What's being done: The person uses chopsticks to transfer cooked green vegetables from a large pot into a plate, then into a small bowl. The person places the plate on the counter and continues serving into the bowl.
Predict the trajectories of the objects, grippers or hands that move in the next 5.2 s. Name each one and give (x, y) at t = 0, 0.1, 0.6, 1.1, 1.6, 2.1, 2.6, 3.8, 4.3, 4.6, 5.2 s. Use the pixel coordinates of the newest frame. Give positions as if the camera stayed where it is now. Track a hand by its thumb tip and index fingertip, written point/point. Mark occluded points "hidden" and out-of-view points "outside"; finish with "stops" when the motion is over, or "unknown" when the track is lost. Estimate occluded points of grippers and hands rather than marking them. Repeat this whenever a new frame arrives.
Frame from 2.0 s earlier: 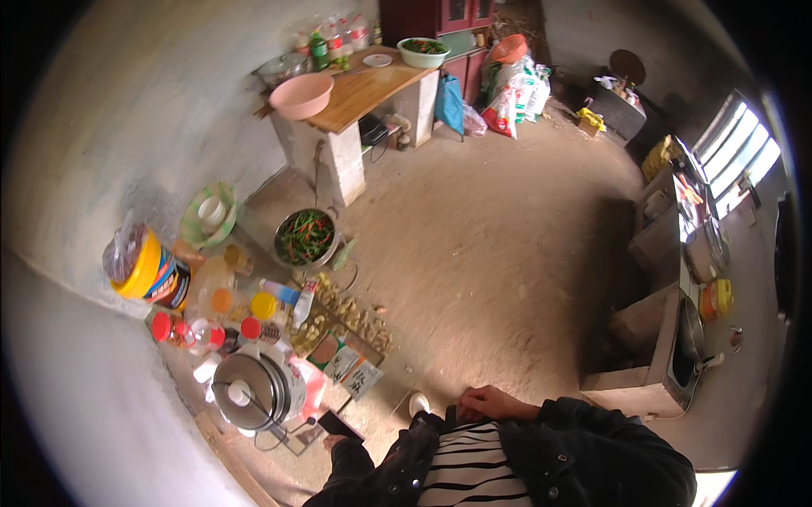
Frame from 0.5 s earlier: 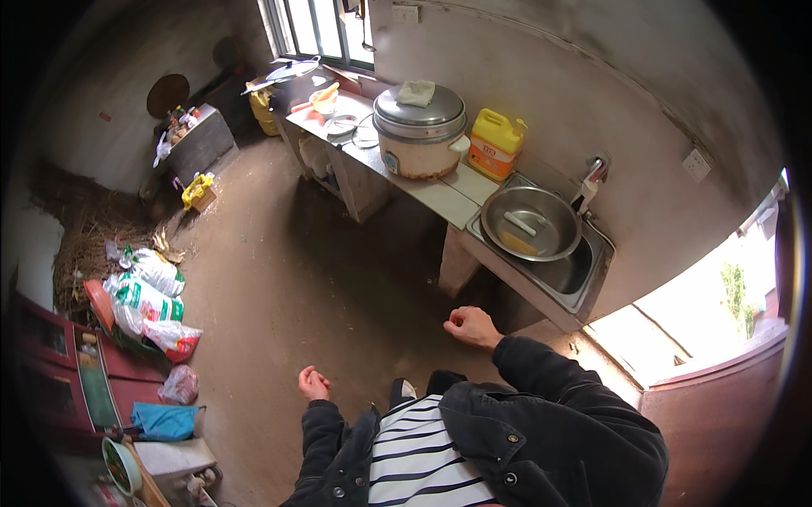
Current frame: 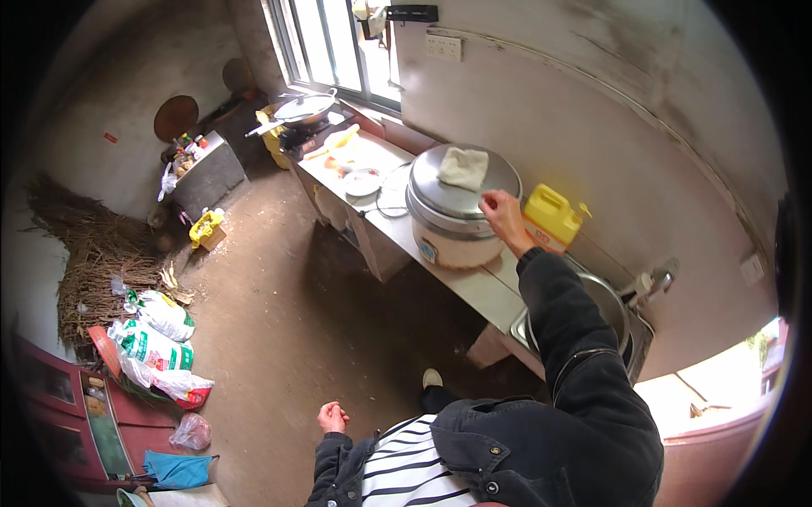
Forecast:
round metal pot lid: (464, 181) (464, 181) (464, 186) (566, 201) (557, 313) (569, 322) (570, 327) (571, 309) stops
white folded cloth: (463, 167) (462, 166) (461, 168) (586, 189) (564, 302) (568, 314) (572, 322) stops
pair of wooden chopsticks: hidden hidden (377, 183) (377, 183) (377, 183) (377, 183) (377, 183) (377, 183) (378, 194) (364, 180) (363, 142)
left hand: (336, 402)/(338, 400) (334, 385)/(336, 384) (340, 319)/(343, 318) (359, 285)/(363, 286) (391, 293)/(395, 295) (382, 300)/(385, 301) (393, 299)/(396, 301) (382, 211)/(386, 221) (395, 208)/(402, 211) (381, 201)/(391, 206) (351, 204)/(350, 207)
right hand: (481, 205)/(485, 199) (468, 178)/(476, 174) (468, 166)/(477, 169) (589, 199)/(586, 199) (572, 305)/(577, 313) (572, 316)/(578, 319) (577, 325)/(582, 329) (433, 282)/(432, 292) (379, 245)/(377, 252) (378, 212)/(387, 214) (390, 179)/(394, 181)

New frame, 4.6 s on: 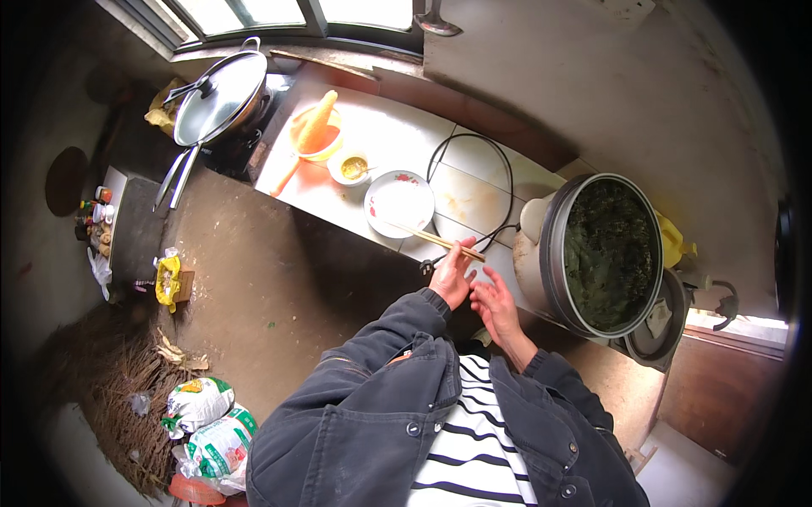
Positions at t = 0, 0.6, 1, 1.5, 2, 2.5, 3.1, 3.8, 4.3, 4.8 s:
pair of wooden chopsticks: (439, 241) (476, 230) (556, 259) (675, 305) (689, 280) (662, 241) (661, 236) (659, 237) (658, 255) (667, 262)
white plate with red flowers: (398, 204) (399, 205) (394, 207) (409, 218) (484, 256) (499, 242) (501, 228) stops
left hand: (455, 243)/(470, 241) (379, 229)/(375, 229) (366, 212)/(367, 217) (370, 239)/(372, 230) (441, 287)/(439, 268) (451, 268)/(451, 249) (453, 246)/(453, 230) stops
right hand: (481, 288)/(482, 272) (522, 268)/(517, 257) (584, 312)/(576, 300) (662, 298)/(659, 295) (680, 264)/(672, 254) (656, 222)/(646, 216) (652, 222)/(641, 220) (649, 224)/(638, 222) (643, 240)/(632, 235) (665, 252)/(653, 245)

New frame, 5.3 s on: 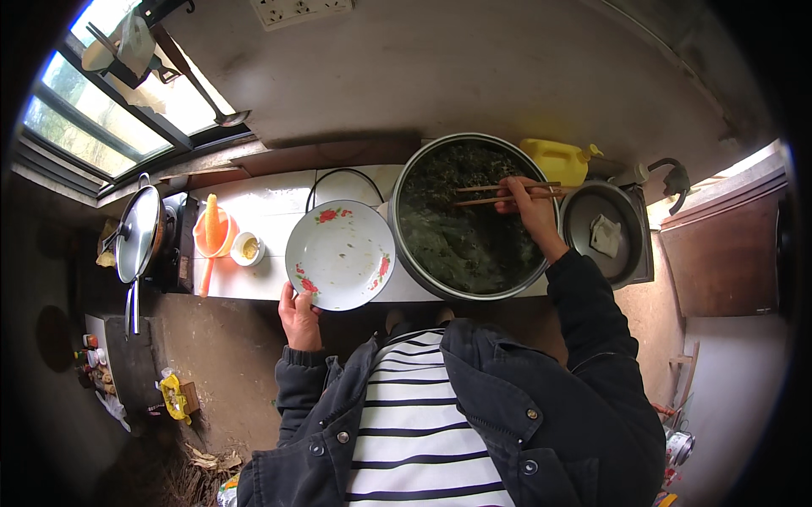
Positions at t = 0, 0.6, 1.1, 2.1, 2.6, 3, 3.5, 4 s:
pair of wooden chopsticks: (509, 193) (542, 194) (511, 249) (503, 169) (500, 193) (521, 213) (500, 238) (532, 233)
white plate with red flowers: (340, 255) (379, 235) (421, 248) (367, 254) (368, 250) (374, 252) (414, 256) (407, 256)
left hand: (306, 289)/(305, 277) (339, 263)/(339, 251) (374, 268)/(377, 253) (328, 287)/(326, 268) (328, 280)/(327, 265) (332, 280)/(332, 266) (366, 276)/(370, 262) (361, 281)/(362, 264)
right hand: (512, 179)/(501, 183) (565, 184)/(547, 183) (530, 234)/(510, 232) (510, 155)/(498, 161) (509, 177)/(497, 184) (545, 196)/(531, 201) (518, 219)/(499, 218) (566, 224)/(546, 215)

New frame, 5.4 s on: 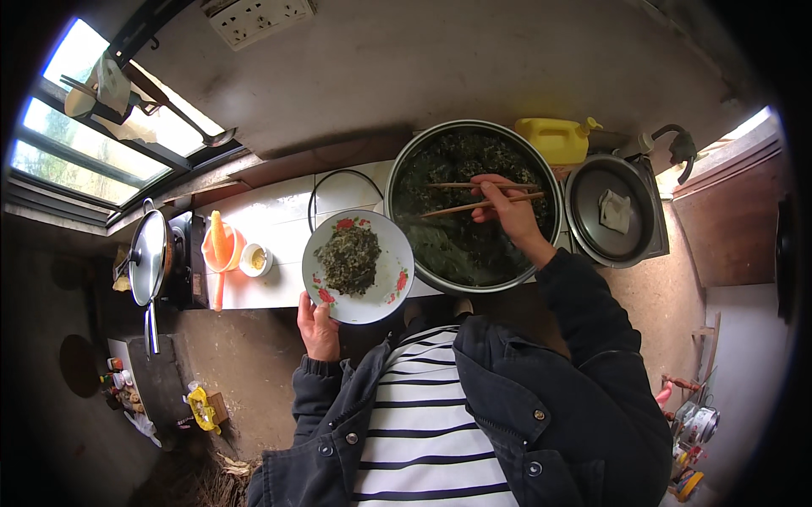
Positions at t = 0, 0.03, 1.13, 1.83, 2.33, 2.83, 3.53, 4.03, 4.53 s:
pair of wooden chopsticks: (485, 195) (482, 195) (512, 249) (570, 186) (535, 150) (529, 153) (514, 173) (511, 168) (505, 176)
white plate with red flowers: (358, 266) (358, 266) (401, 250) (392, 258) (384, 258) (380, 260) (375, 262) stops
left hand: (324, 303)/(319, 284) (324, 302)/(319, 285) (356, 282)/(357, 261) (353, 291)/(350, 269) (344, 293)/(341, 270) (341, 295)/(337, 272) (338, 298)/(333, 275) stops
right hand: (489, 183)/(476, 182) (486, 184)/(473, 182) (524, 234)/(506, 232) (583, 178)/(571, 169) (530, 140)/(524, 141) (528, 143)/(520, 147) (510, 160)/(500, 162) (523, 155)/(510, 154) (506, 164)/(494, 166)

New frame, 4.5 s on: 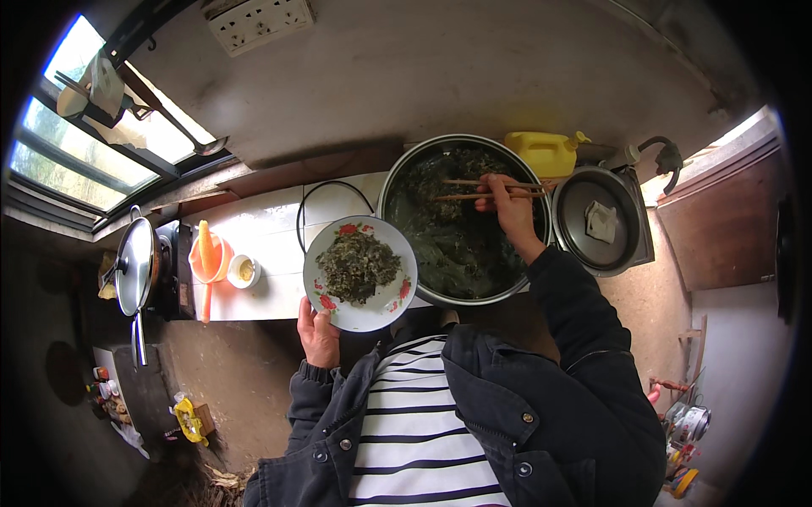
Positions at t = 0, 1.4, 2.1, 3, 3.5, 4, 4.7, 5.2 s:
pair of wooden chopsticks: (492, 189) (515, 261) (526, 256) (534, 242) (535, 193) (516, 228) (548, 214) (509, 240)
white plate with red flowers: (360, 273) (400, 245) (419, 243) (417, 245) (385, 248) (361, 254) (392, 251) (414, 256)
left hand: (325, 309)/(320, 288) (356, 277)/(358, 260) (376, 272)/(379, 256) (375, 276)/(377, 257) (347, 286)/(345, 267) (326, 293)/(323, 273) (351, 285)/(349, 267) (369, 287)/(369, 266)
right hand: (493, 177)/(482, 179) (525, 244)/(507, 244) (527, 243)/(512, 242) (537, 226)/(520, 233) (562, 180)/(543, 178) (522, 214)/(510, 218) (574, 200)/(555, 201) (534, 227)/(512, 222)

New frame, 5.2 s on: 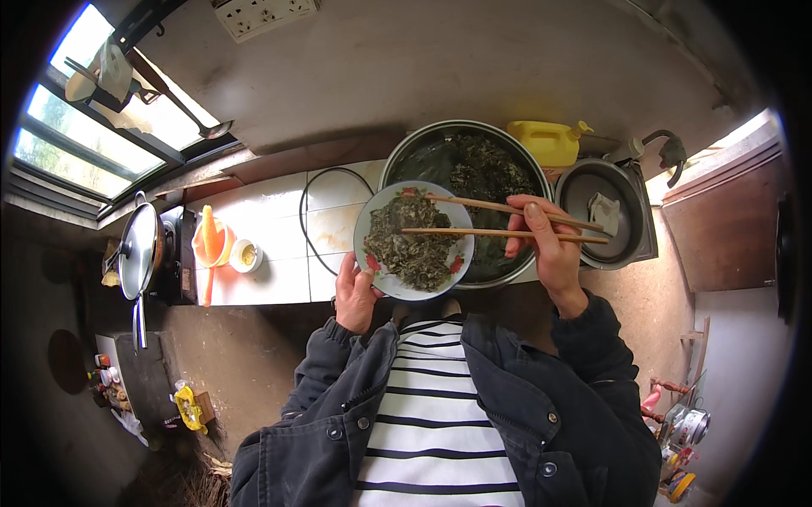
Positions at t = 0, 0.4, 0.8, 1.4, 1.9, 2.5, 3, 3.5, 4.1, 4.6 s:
pair of wooden chopsticks: (507, 222) (515, 225) (485, 270) (521, 232) (550, 180) (540, 163) (541, 168) (531, 172) (524, 190) (510, 163)
white plate with red flowers: (414, 240) (414, 239) (414, 239) (412, 237) (393, 235) (370, 240) stops
left hand: (368, 269)/(369, 249) (368, 270)/(368, 248) (369, 267)/(370, 250) (367, 265)/(368, 247) (352, 268)/(350, 250) (333, 276)/(330, 257) (337, 269)/(335, 251) (338, 268)/(335, 249) (336, 267)/(334, 250) (333, 271)/(330, 254)
right hand: (532, 208)/(510, 204) (534, 220)/(516, 215) (480, 271)/(475, 259) (545, 232)/(526, 223) (570, 169)/(554, 165) (536, 150)/(528, 156) (546, 155)/(533, 159) (536, 158)/(523, 161) (526, 177)/(515, 179) (517, 145)/(503, 149)

